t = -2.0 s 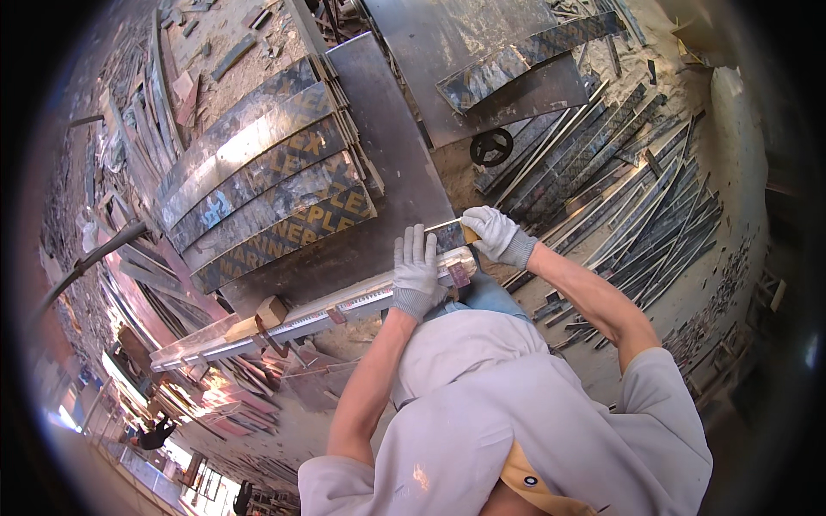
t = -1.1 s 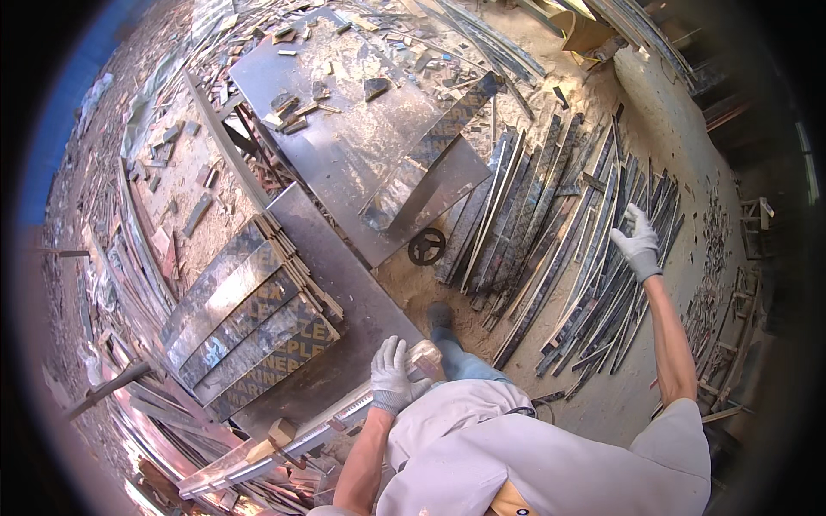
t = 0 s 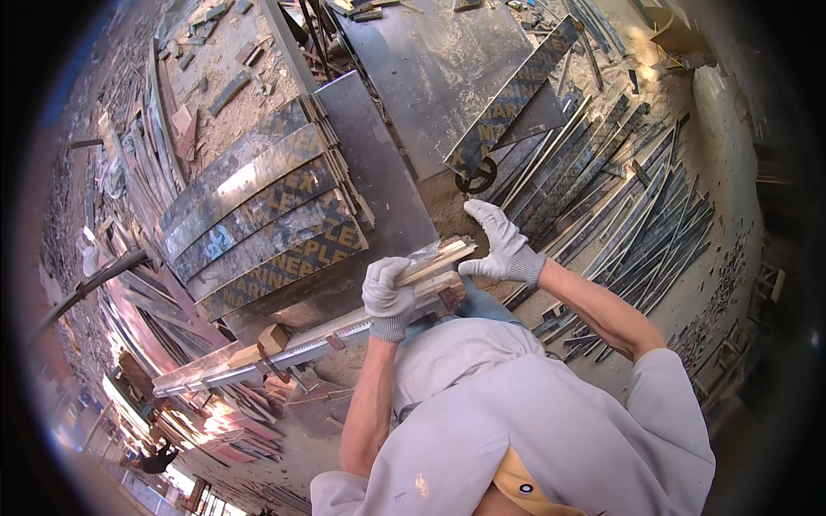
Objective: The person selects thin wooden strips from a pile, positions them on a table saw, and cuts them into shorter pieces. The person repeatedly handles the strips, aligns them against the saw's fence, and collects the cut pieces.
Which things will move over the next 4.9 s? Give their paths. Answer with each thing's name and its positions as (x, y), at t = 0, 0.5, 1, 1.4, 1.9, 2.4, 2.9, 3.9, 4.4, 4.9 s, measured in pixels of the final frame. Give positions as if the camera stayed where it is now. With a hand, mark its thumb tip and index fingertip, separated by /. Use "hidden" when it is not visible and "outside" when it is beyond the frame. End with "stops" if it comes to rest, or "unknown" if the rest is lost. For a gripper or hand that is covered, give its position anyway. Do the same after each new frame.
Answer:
short worn plywood piece: (431, 263) (438, 259) (440, 259) (440, 263) (444, 262) (443, 258) (438, 259) (436, 250) (436, 243) (431, 237)
left hand: (407, 275)/(407, 260) (436, 286)/(413, 248) (424, 280)/(422, 254) (418, 285)/(425, 262) (428, 287)/(428, 261) (446, 314)/(417, 256) (439, 305)/(417, 259) (430, 291)/(414, 244) (434, 275)/(416, 232) (434, 269)/(414, 223)
right hand: (459, 262)/(468, 200) (462, 251)/(457, 229) (461, 261)/(463, 224) (460, 264)/(457, 245) (468, 261)/(459, 246) (471, 250)/(467, 235) (467, 253)/(460, 234) (431, 290)/(434, 311) (431, 273)/(434, 298) (433, 280)/(436, 303)

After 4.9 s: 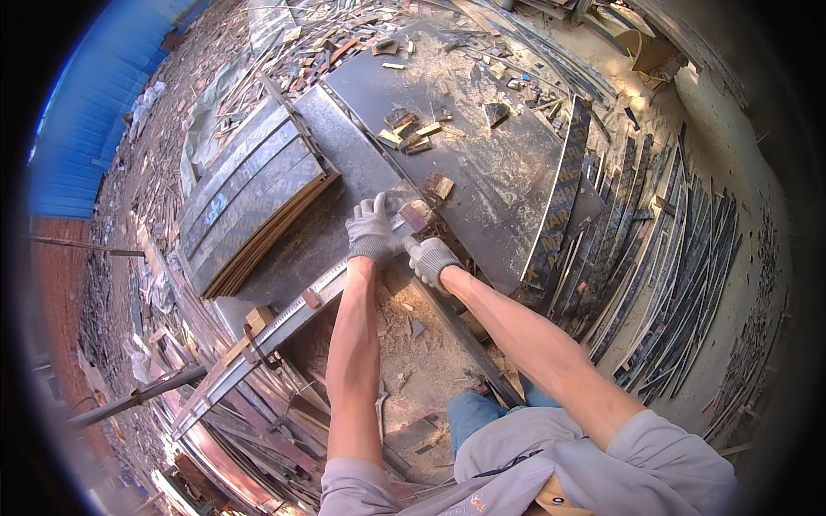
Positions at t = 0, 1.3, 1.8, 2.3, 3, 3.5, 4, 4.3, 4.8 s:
long black plywood strip with yellow lettering: (564, 193) (526, 120) (560, 190) (540, 220) (534, 238) (545, 232) (524, 269) (535, 272) (548, 299)
metal sliding saw table with ruler fence: (323, 223) (366, 268) stops
left hand: (408, 238)/(379, 195) (565, 184)/(520, 147) (456, 305)/(474, 207) (475, 293)/(443, 231) (507, 299)/(420, 241) (467, 262)/(461, 244) (435, 311)/(401, 306) (437, 341)/(411, 345) (457, 386)/(458, 415)

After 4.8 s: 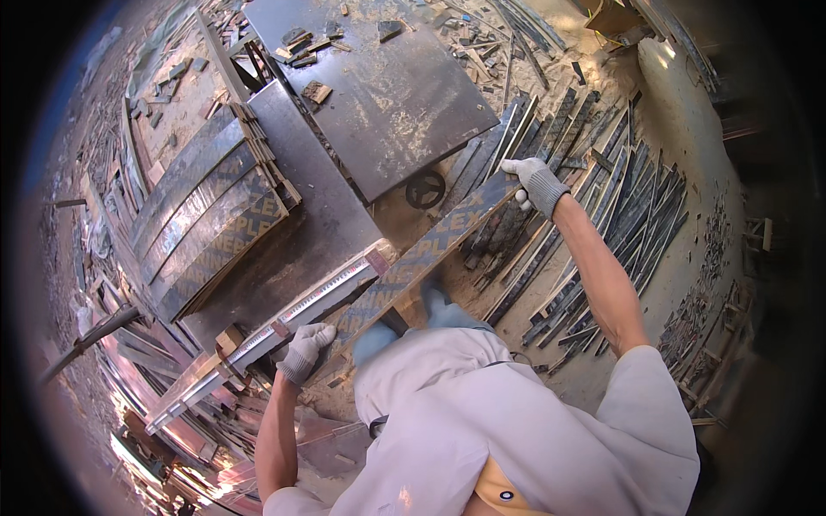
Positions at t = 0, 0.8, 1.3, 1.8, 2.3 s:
long black plywood strip with yellow lettering: (423, 255) (417, 197) (416, 194) (417, 187) (418, 179)
left hand: (334, 326)/(336, 342) (363, 246)/(335, 223) (376, 268)/(341, 232) (371, 263)/(339, 226) (365, 256)/(337, 221)
right hand: (502, 161)/(504, 177) (484, 163)/(465, 145) (478, 153)/(459, 135) (480, 166)/(461, 135) (475, 162)/(460, 132)

